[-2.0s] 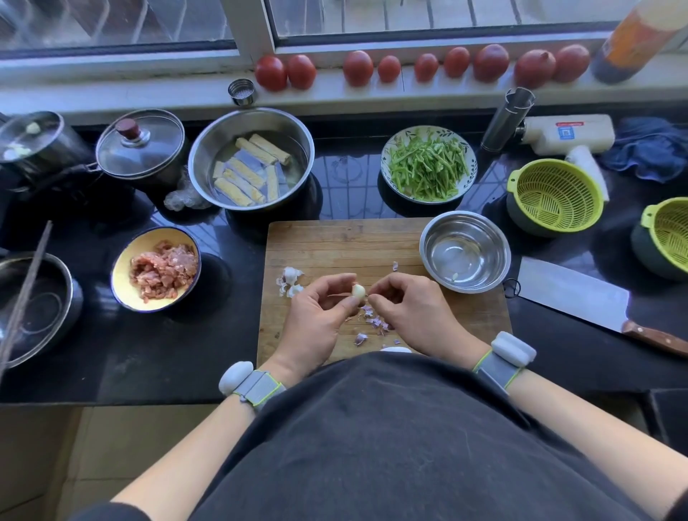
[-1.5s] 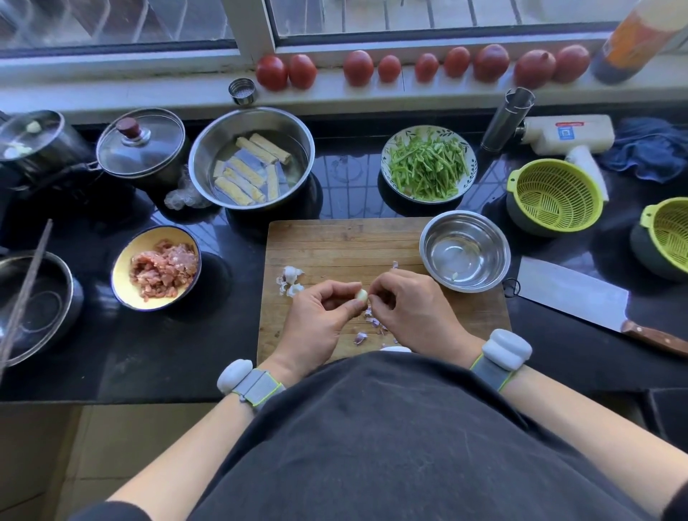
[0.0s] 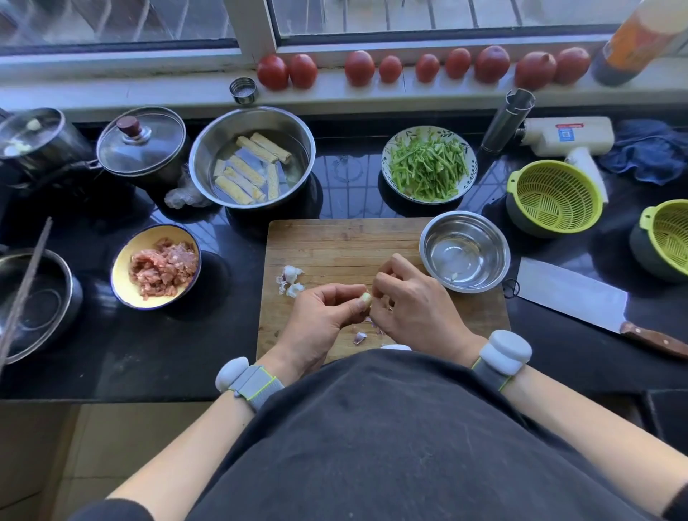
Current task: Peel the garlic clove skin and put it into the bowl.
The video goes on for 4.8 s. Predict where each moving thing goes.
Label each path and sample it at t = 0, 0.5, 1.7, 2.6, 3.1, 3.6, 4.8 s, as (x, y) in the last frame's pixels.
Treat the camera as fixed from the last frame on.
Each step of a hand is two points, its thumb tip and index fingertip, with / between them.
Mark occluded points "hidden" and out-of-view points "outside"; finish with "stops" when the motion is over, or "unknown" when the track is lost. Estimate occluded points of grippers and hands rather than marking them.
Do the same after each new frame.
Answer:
left hand: (368, 300)/(366, 291) (361, 299)/(363, 281) (366, 306)/(357, 286) (352, 296)/(355, 275) (365, 299)/(364, 289) (358, 305)/(356, 283) (363, 300)/(357, 283)
right hand: (376, 296)/(381, 298) (396, 277)/(403, 296) (363, 291)/(370, 304) (371, 283)/(368, 292) (373, 295)/(375, 303) (393, 307)/(380, 289) (373, 287)/(369, 293)

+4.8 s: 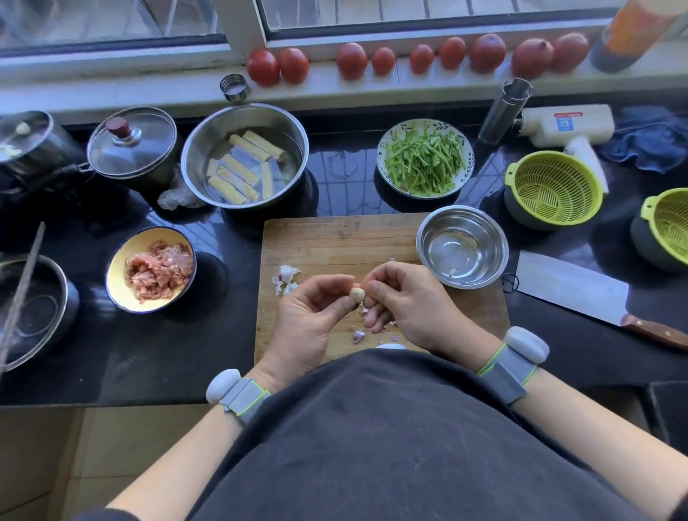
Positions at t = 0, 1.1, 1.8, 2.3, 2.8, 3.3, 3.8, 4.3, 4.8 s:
pale peeled garlic clove: (357, 293) hidden (354, 286) (355, 273) (349, 273) (353, 275) (358, 277) (343, 271) (350, 278)
left hand: (358, 300)/(352, 283) (363, 311)/(357, 293) (348, 294)/(351, 292) (349, 271)/(357, 275) (340, 272)/(357, 274) (346, 271)/(352, 277) (349, 275)/(354, 279) (337, 271)/(349, 276) (352, 283)/(359, 293)
right hand: (369, 286)/(364, 293) (359, 295)/(369, 314) (354, 292)/(355, 278) (359, 263)/(361, 271) (362, 273)/(360, 272) (364, 277)/(359, 282) (367, 279)/(372, 286) (386, 265)/(394, 282) (350, 301)/(358, 295)

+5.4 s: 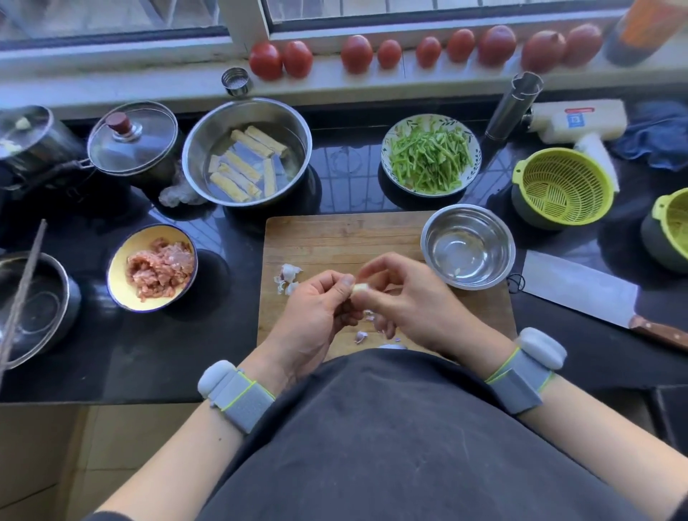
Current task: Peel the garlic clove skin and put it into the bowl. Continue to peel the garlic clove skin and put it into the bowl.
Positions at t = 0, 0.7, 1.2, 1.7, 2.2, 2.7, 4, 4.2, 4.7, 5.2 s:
pale peeled garlic clove: (360, 289) hidden hidden (449, 235) stops
purple-skinned garlic clove: (289, 273) (289, 273) (289, 273) (289, 273) (287, 271) (306, 267) (347, 261) (337, 264) (309, 270) (309, 273)
papery white garlic bulb remnant: (286, 286) (286, 286) (286, 286) (286, 286) (297, 284) (310, 283) (335, 286) (335, 286) (335, 286) hidden
left hand: (351, 280)/(359, 292) (408, 294)/(414, 272) (450, 258)/(458, 257) (431, 231)/(424, 240) (294, 270)/(287, 264) (311, 264)/(321, 267) (331, 265)/(323, 265) (346, 268)/(349, 256) (321, 277)/(318, 263) (320, 283)/(319, 277)
right hand: (357, 285)/(364, 285) (404, 282)/(418, 281) (518, 263)/(501, 262) (481, 252)/(460, 248) (353, 288)/(350, 301) (323, 275)/(318, 262) (352, 266)/(351, 261) (344, 276)/(345, 272) (314, 271)/(313, 268) (317, 274)/(320, 275)

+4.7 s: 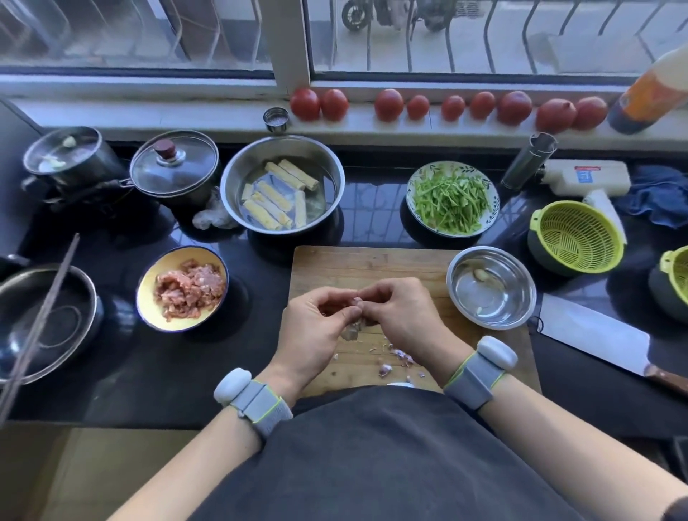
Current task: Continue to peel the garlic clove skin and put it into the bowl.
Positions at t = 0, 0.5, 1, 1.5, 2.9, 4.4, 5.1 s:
purple-skinned garlic clove: (357, 302) (356, 305) (354, 306) hidden (373, 323) (391, 332) (386, 327)
left hand: (361, 309)/(359, 295) (360, 314)/(358, 308) (353, 308)/(354, 323) (346, 286)/(356, 316) (375, 328)/(374, 321) (389, 337)/(386, 322) (380, 332)/(377, 320)
right hand: (353, 302)/(352, 299) (355, 305)/(359, 306) (357, 306)/(359, 323) (353, 278)/(353, 308) (372, 322)/(368, 321) (392, 333)/(387, 329) (387, 330)/(385, 329)

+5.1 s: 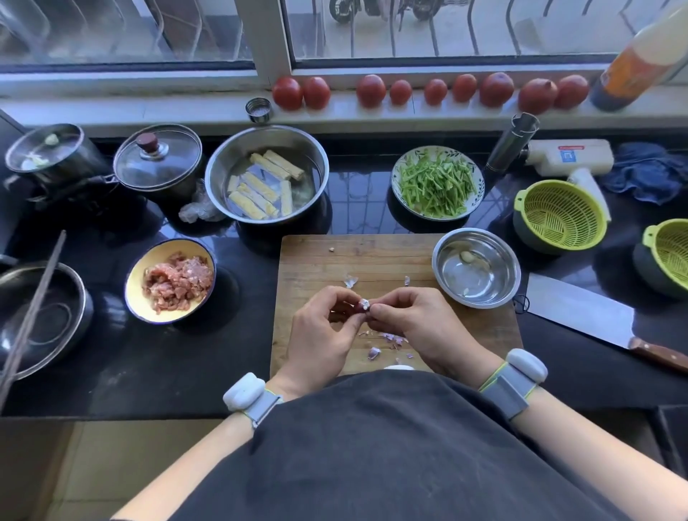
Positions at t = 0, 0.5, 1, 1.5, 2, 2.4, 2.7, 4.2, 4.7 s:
purple-skinned garlic clove: (364, 305) (371, 317) (371, 315) (377, 317) (364, 304) (367, 305) (369, 307) (375, 311) (367, 300)
left hand: (364, 313)/(360, 301) (361, 322)/(366, 314) (366, 320)/(365, 316) (370, 324)/(369, 317) (363, 314)/(363, 300) (369, 318)/(365, 305) (372, 316)/(371, 304) (365, 310)/(373, 299) (361, 305)/(365, 293)
right hand: (370, 311)/(369, 311) (373, 323)/(369, 327) (373, 318)/(373, 323) (377, 323)/(376, 327) (371, 305)/(366, 305) (372, 305)/(368, 309) (373, 307)/(370, 311) (377, 318)/(375, 317) (373, 306)/(374, 310)

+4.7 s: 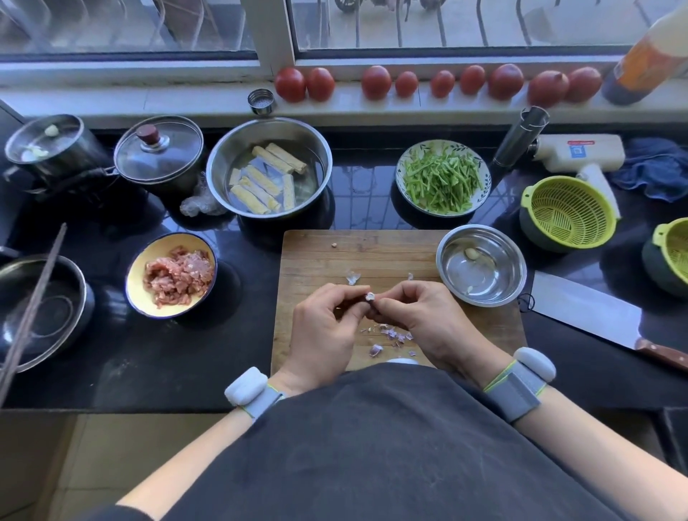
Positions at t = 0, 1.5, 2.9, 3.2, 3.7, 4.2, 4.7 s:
left hand: (363, 302)/(367, 290) (367, 304)/(375, 292) (365, 308)/(368, 299) (370, 310)/(365, 300) (371, 317)/(364, 295) (362, 308)/(363, 290) (370, 314)/(372, 293)
right hand: (375, 303)/(377, 308) (380, 304)/(382, 311) (366, 314)/(372, 310) (372, 309)/(374, 301) stops

